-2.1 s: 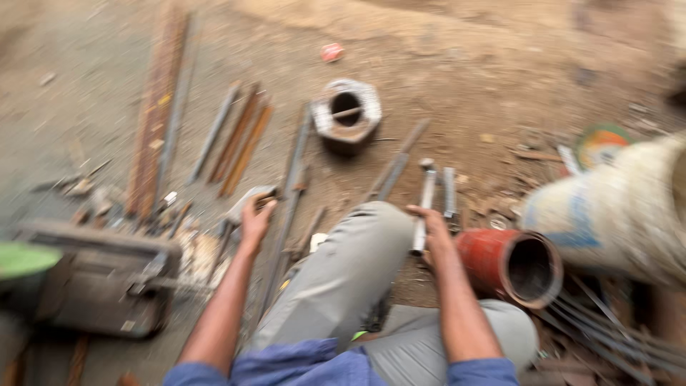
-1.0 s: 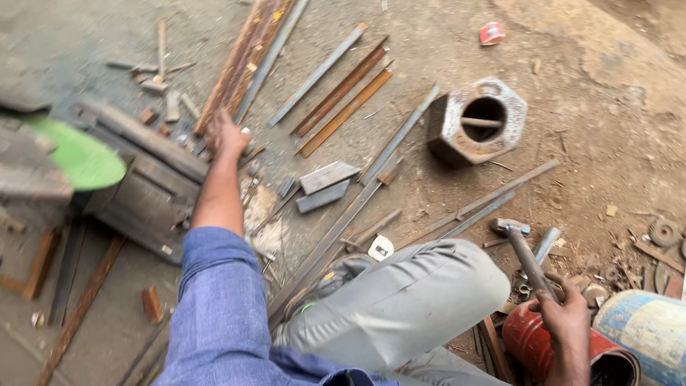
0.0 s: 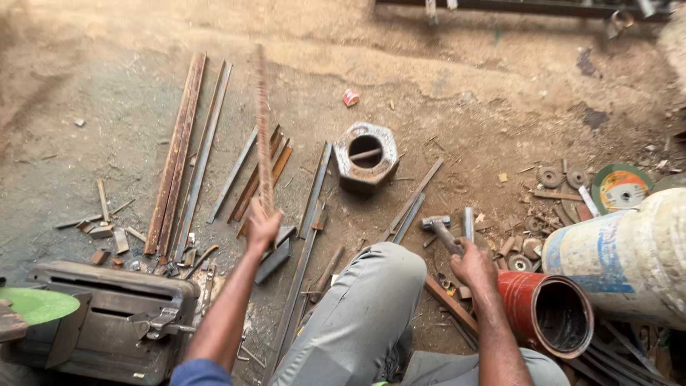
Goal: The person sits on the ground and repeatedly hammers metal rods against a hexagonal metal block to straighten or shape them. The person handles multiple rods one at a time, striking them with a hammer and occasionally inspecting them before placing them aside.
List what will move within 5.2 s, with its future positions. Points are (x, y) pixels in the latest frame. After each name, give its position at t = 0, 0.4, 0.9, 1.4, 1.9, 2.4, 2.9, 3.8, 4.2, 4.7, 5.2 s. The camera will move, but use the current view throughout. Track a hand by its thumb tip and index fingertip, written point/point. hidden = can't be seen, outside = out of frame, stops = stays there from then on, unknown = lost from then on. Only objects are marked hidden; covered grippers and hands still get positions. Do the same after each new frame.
steel-handled hammer: (449, 241) (448, 241) (452, 236) (452, 240) (427, 248) (574, 188) (385, 157) (475, 134) (396, 205) (403, 213) (409, 215)
long rusty angle iron: (264, 134) (369, 144) (393, 146) (423, 107) (373, 150) (358, 137) (349, 152) (334, 179) (333, 157) (386, 114) (422, 99)
hexagonal metal block: (366, 157) (366, 157) (366, 157) (366, 157) (366, 157) (366, 157) (366, 157) (366, 157) (366, 157) (366, 157) (401, 148)
left hand: (280, 210)/(262, 198) (330, 223)/(309, 207) (376, 179)/(394, 188) (414, 138)/(446, 129) (337, 210)/(344, 227) (342, 223)/(335, 199) (331, 236)/(328, 215) (300, 278)/(299, 249) (312, 259)/(300, 238) (361, 196)/(350, 187) (379, 138)/(365, 127)
right hand: (457, 258)/(462, 240) (457, 256)/(457, 238) (462, 256)/(464, 240) (465, 267)/(463, 248) (419, 262)/(409, 269) (567, 205)/(539, 166) (394, 190)/(391, 203) (436, 164)/(432, 140) (400, 230)/(411, 233) (405, 243)/(399, 250) (414, 252)/(405, 260)

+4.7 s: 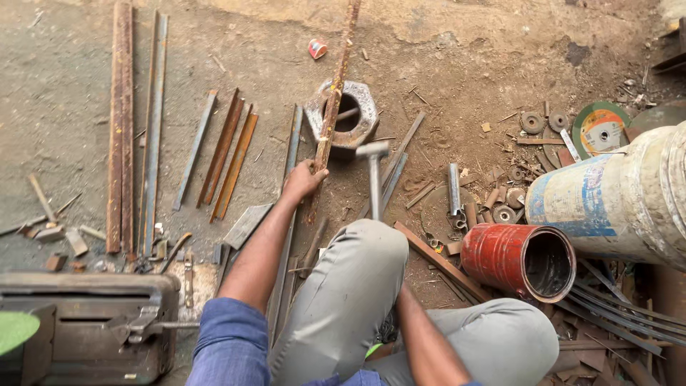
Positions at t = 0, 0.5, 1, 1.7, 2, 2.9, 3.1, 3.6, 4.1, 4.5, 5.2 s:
steel-handled hammer: (375, 191) (382, 192) (388, 179) (352, 196) (360, 199) (358, 200) (356, 204) (395, 166) (571, 183) (401, 53) (382, 165)
long rusty angle iron: (336, 96) (385, 72) (385, 72) (359, 107) (410, 110) (357, 35) (354, 46) (301, 123) (326, 99) (317, 115) (322, 111)
hexagonal metal block: (342, 117) (371, 108) (344, 108) (336, 112) stops
left hand: (327, 173)/(314, 163) (343, 100)/(325, 87) (315, 123)/(304, 117) (335, 184)/(335, 179) (309, 167)/(320, 178) (356, 73)/(397, 71) (357, 75)/(410, 101) (332, 182)/(331, 193) (331, 156)/(324, 170) (325, 158)/(312, 163) (323, 177)/(308, 175)
right hand: (380, 226)/(374, 231) (391, 235)/(381, 242) (385, 209)/(387, 226) (367, 223)/(364, 234) (362, 222)/(356, 234) (370, 224)/(366, 237) (370, 224)/(365, 237) (394, 211)/(384, 219) (439, 162)/(433, 134) (402, 118)/(403, 117) (390, 192)/(391, 208)

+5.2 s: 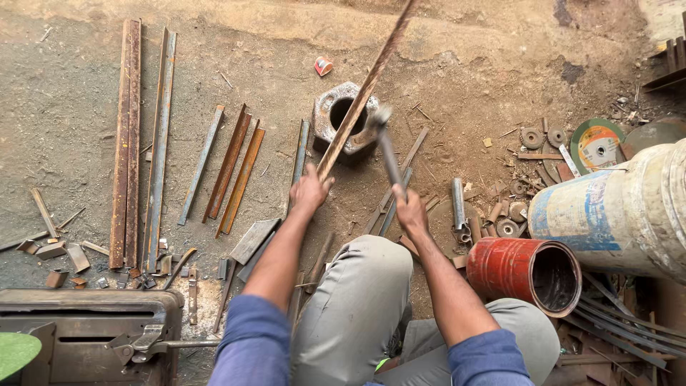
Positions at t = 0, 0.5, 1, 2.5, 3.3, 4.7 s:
steel-handled hammer: (390, 161) (391, 193) (391, 196) (379, 161) (386, 194) (378, 131)
long rusty angle iron: (364, 94) (378, 91) (396, 70) (338, 111) (377, 68) (339, 108)
left hand: (331, 174)/(316, 171) (375, 136)/(405, 132) (395, 105)/(432, 101) (334, 144)/(349, 151) (369, 92)/(428, 115) (313, 192)/(306, 213)
right hand: (398, 187)/(398, 203) (390, 197)/(392, 210) (389, 197)/(392, 209) (382, 188)/(390, 197) (380, 194)/(386, 205) (382, 161)/(383, 168)

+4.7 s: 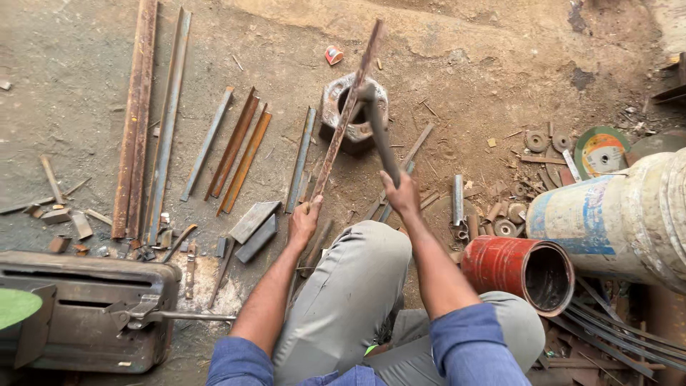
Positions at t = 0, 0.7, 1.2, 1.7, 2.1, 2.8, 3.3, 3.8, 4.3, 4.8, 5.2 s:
steel-handled hammer: (382, 142) (381, 161) (383, 159) (393, 184) (392, 185) (398, 157) (500, 67) (439, 58) (374, 116) (390, 158) (391, 158)
long rusty angle iron: (345, 118) outside (350, 106) (387, 84) (382, 75) (355, 120) (337, 127) (326, 162) (313, 184) (300, 118) (275, 95)
left hand: (319, 201)/(312, 221) (323, 71)/(326, 66) (333, 187)/(321, 177) (383, 115)/(416, 110) (381, 100)/(420, 93) (340, 145)/(358, 150) (327, 223)/(325, 211) (299, 271)/(306, 260) (276, 270)/(280, 293) (291, 222)/(289, 243) (283, 171)/(269, 158)
right hand: (386, 171)/(388, 177) (386, 188)/(391, 200) (386, 188)/(387, 202) (390, 194)/(392, 207) (389, 195)/(389, 209) (399, 187)/(393, 204) (429, 120)/(424, 130) (405, 110)/(411, 126) (389, 159)/(392, 147) (398, 204)/(403, 195) (396, 206)/(402, 200)

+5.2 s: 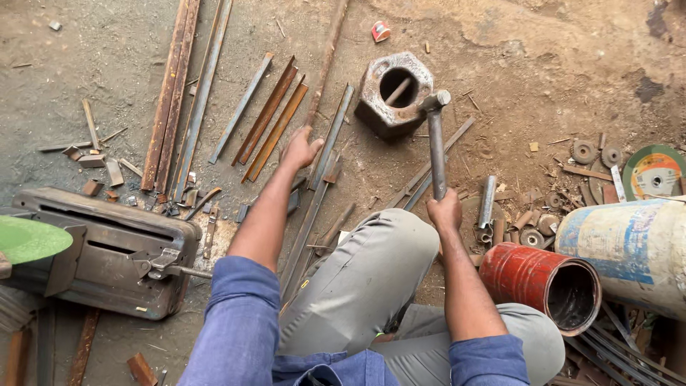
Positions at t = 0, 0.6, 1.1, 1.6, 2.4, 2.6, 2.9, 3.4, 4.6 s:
steel-handled hammer: (437, 150) (433, 152) (458, 151) (525, 171) (524, 174) (525, 173) (522, 165) (515, 161) (523, 172)
long rusty angle iron: (328, 59) (327, 79) stops
short grey angle iron: (331, 136) (331, 136) (334, 136) (353, 143) (414, 173) (413, 172) (412, 167) (413, 171) (398, 159)
left hand: (321, 143)/(308, 126) (304, 183)/(304, 178) (319, 180)/(321, 167) (355, 209)/(350, 200) (394, 215)/(393, 198) (393, 214)/(394, 197) (394, 211)/(395, 194) (396, 213)/(397, 200) (375, 204)/(376, 188)
right hand: (431, 201)/(439, 196) (428, 203)/(433, 198) (456, 202)/(469, 199) (528, 191)/(534, 181) (530, 195)/(543, 184) (536, 194)/(545, 186) (522, 178)/(542, 178) (515, 174)/(539, 172) (532, 188)/(544, 179)

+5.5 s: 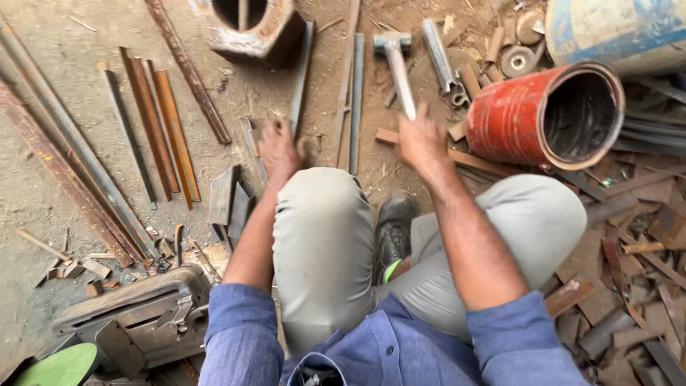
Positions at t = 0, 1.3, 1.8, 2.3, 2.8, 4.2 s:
steel-handled hammer: (401, 80) (380, 123) (362, 97) (376, 86) (372, 92) (361, 108)
short grey angle iron: (301, 80) (283, 121) stops
short orange rusty angle iron: (178, 137) (147, 154) (149, 130) (163, 78) (246, 79) (177, 144)
left hand: (304, 144)/(292, 126) (157, 202)/(138, 196) (146, 178)/(143, 175) (183, 140)/(187, 147) (229, 106)/(251, 104) (118, 242)/(111, 241)
right hand: (407, 133)/(403, 117) (400, 157)/(393, 141) (380, 107)/(379, 96) (399, 103)/(394, 89) (393, 108)/(390, 98) (381, 122)/(380, 114)

